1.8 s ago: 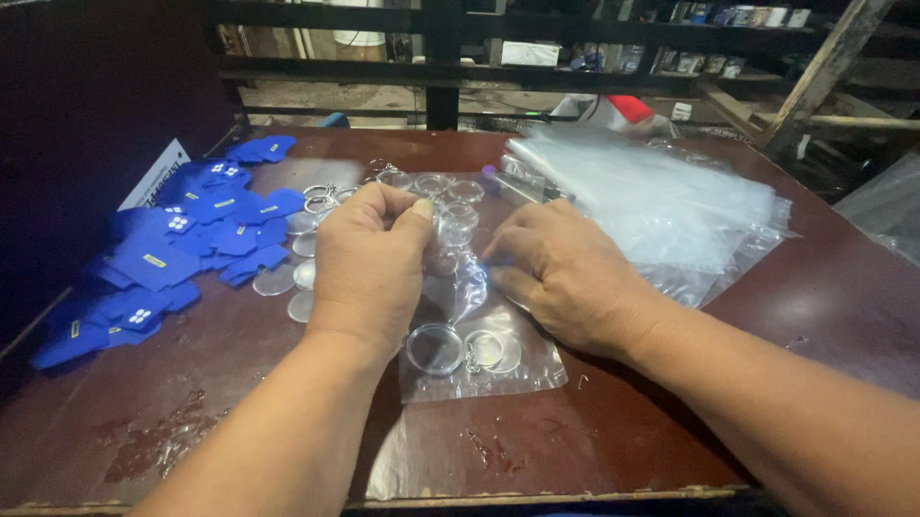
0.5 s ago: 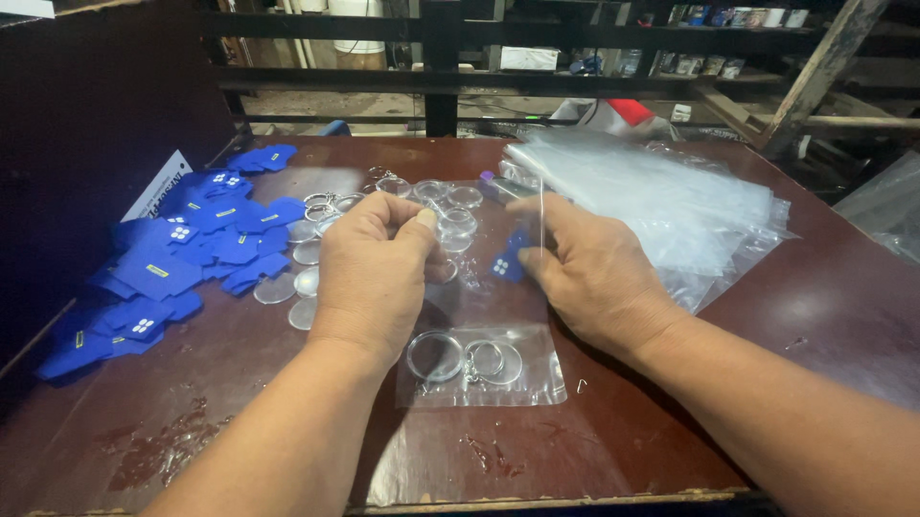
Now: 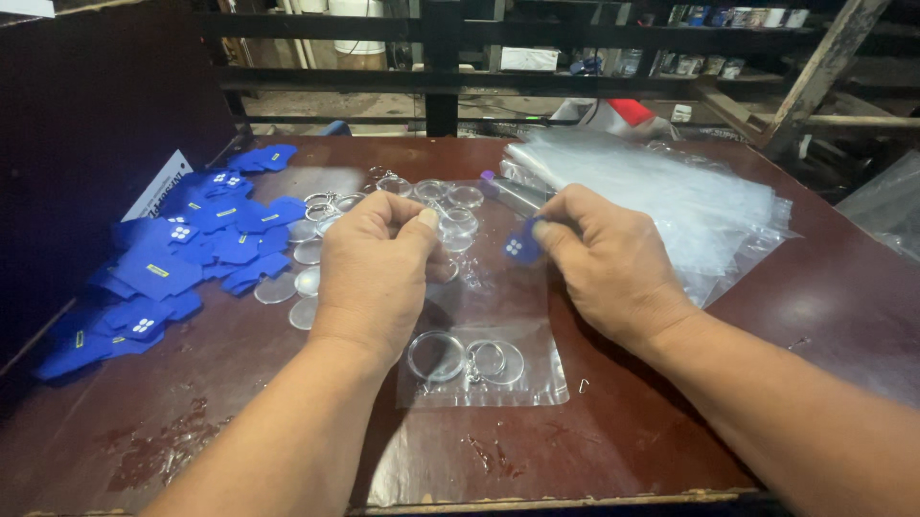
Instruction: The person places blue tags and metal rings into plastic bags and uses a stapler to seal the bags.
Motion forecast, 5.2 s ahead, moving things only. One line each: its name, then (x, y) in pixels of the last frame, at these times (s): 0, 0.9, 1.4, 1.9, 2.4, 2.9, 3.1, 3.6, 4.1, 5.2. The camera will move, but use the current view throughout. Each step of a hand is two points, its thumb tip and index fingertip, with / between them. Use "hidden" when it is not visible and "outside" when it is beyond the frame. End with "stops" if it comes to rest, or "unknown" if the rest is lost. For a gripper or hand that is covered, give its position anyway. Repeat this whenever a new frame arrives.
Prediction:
blue shirt-shaped tag: (523, 243) (533, 240) (494, 174) (494, 202) (493, 197) (500, 192) (499, 199) (519, 253) (512, 275) (548, 148)
right hand: (543, 226)/(533, 236) (547, 227)/(545, 228) (511, 152)/(520, 165) (508, 182)/(510, 196) (498, 202)/(504, 186) (508, 202)/(509, 186) (506, 207)/(507, 192) (544, 184)/(532, 208) (548, 242)/(529, 244) (559, 146)/(558, 147)

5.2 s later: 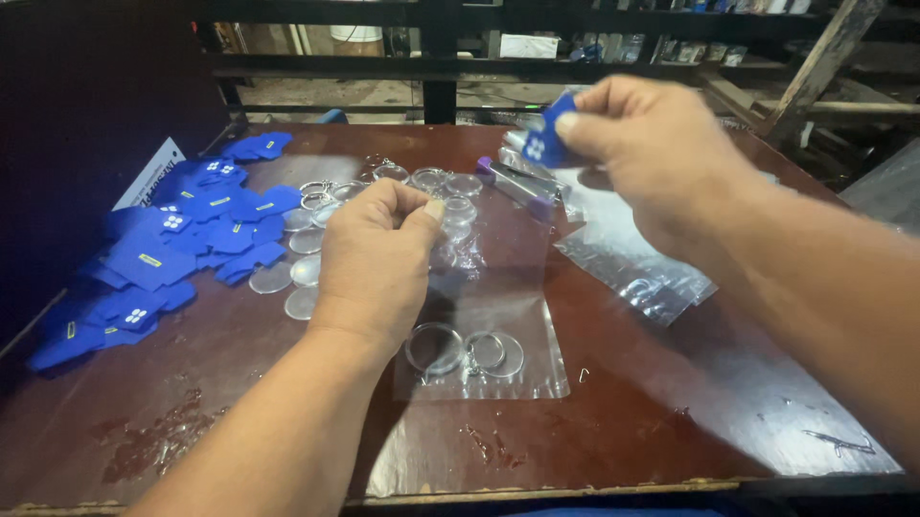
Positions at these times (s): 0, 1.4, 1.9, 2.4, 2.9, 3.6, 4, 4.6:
blue shirt-shaped tag: (548, 134) (526, 164) (507, 171) (505, 178) (502, 241) (499, 251) (507, 225) (523, 239)
left hand: (436, 206)/(435, 226) (435, 208)/(446, 204) (437, 203)/(437, 215) (434, 202)/(437, 216) (434, 204)/(434, 216) (424, 203)/(437, 205) stops
right hand: (560, 131)/(559, 132) (530, 172)/(538, 161) (512, 172)/(512, 167) (536, 151)/(527, 176) (578, 173)/(544, 193) (518, 253)/(523, 252) (524, 239)/(518, 235) (538, 223)/(525, 215)

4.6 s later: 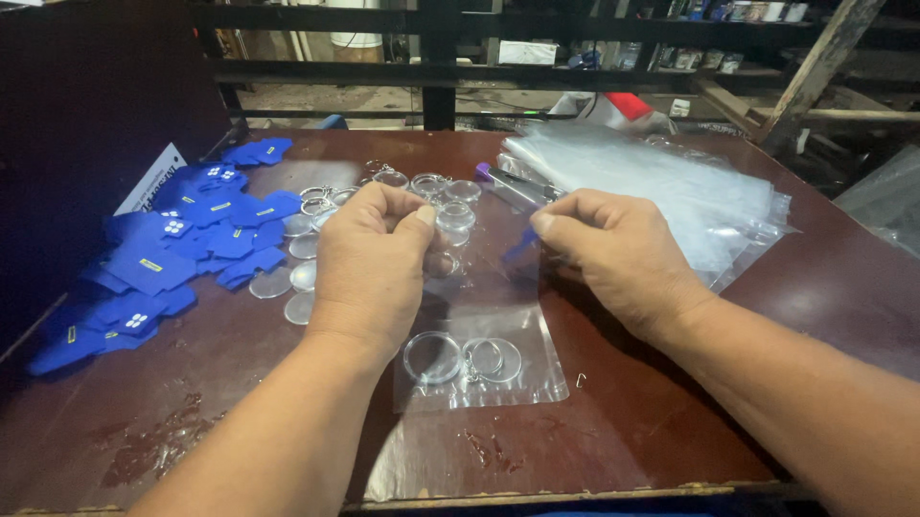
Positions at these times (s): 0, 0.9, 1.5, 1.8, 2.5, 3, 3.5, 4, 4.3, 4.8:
blue shirt-shaped tag: (520, 246) (529, 224) (548, 196) (549, 224) (540, 216) (545, 224) (545, 224) (551, 218) (561, 221) (549, 230)
right hand: (535, 230)/(522, 221) (534, 237)/(528, 227) (552, 216)/(540, 225) (560, 242)/(555, 244) (557, 240)/(536, 219) (570, 235)/(541, 216) (559, 234)/(529, 211) (549, 240)/(557, 217) (548, 237)/(563, 212) (554, 236)/(543, 211)

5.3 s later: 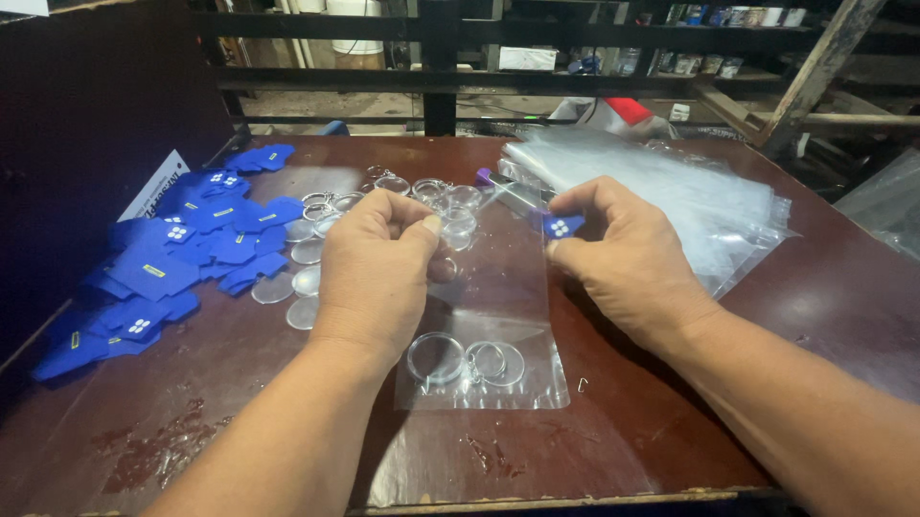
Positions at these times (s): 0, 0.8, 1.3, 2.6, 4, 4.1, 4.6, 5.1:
blue shirt-shaped tag: (561, 225) (542, 230) (540, 230) (530, 224) (514, 163) (518, 160) (519, 155) (518, 167)
right hand: (558, 250)/(551, 208) (563, 235)/(542, 214) (549, 244)/(546, 228) (540, 227)/(537, 235) (515, 177)/(517, 192) (521, 172)/(520, 189) (531, 163)/(519, 185) (527, 179)/(522, 200)

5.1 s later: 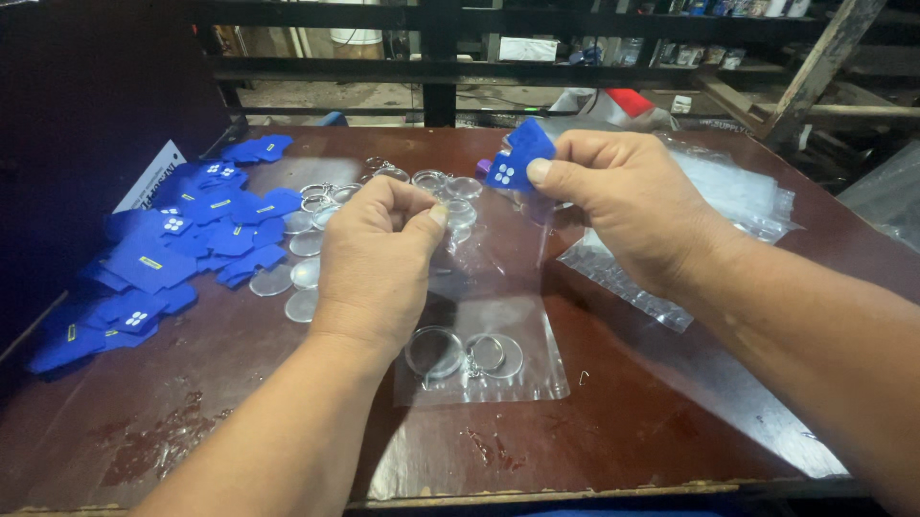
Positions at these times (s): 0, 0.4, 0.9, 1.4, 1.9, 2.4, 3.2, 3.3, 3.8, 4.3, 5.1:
blue shirt-shaped tag: (519, 157) (525, 160) (514, 168) (512, 175) (509, 178) (513, 172) (501, 182) (498, 180) (494, 173) (503, 176) (497, 187)
right hand: (528, 168)/(523, 190) (538, 177)/(529, 198) (527, 177)/(510, 182) (523, 174)/(513, 198) (513, 183)/(490, 192) (516, 192)/(494, 202) (533, 175)/(515, 178) (527, 175)/(508, 181) (513, 163)/(514, 193) (526, 170)/(528, 194) (506, 187)/(516, 211)

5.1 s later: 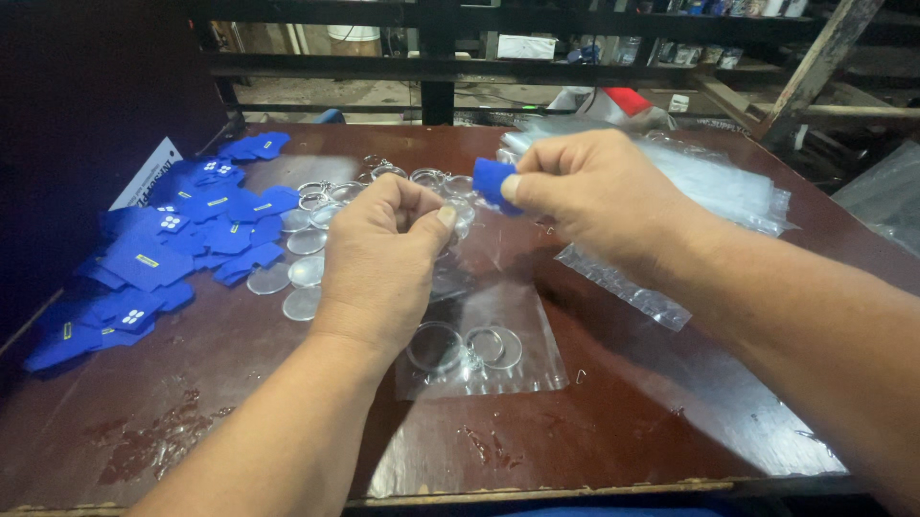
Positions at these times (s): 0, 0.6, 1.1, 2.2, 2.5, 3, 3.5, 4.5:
clear plastic bag with key ring: (480, 289) (482, 288) (490, 268) (487, 266) (490, 256) (482, 217) (502, 229) (494, 250)
blue shirt-shaped tag: (496, 185) (495, 210) (500, 215) (494, 276) (495, 266) (503, 241) (512, 262) (492, 278)
left hand: (451, 214)/(445, 223) (452, 209)/(449, 219) (450, 185)/(449, 202) (472, 241)/(459, 230) (474, 220)/(458, 228) (450, 216)/(445, 229) (474, 221)/(463, 251) (421, 176)/(433, 155)
right hand: (505, 185)/(516, 210) (506, 189)/(481, 177) (528, 157)/(515, 136) (521, 268)/(516, 247) (528, 235)/(528, 243) (534, 220)/(520, 220) (519, 240)/(523, 263) (523, 247)/(504, 244)

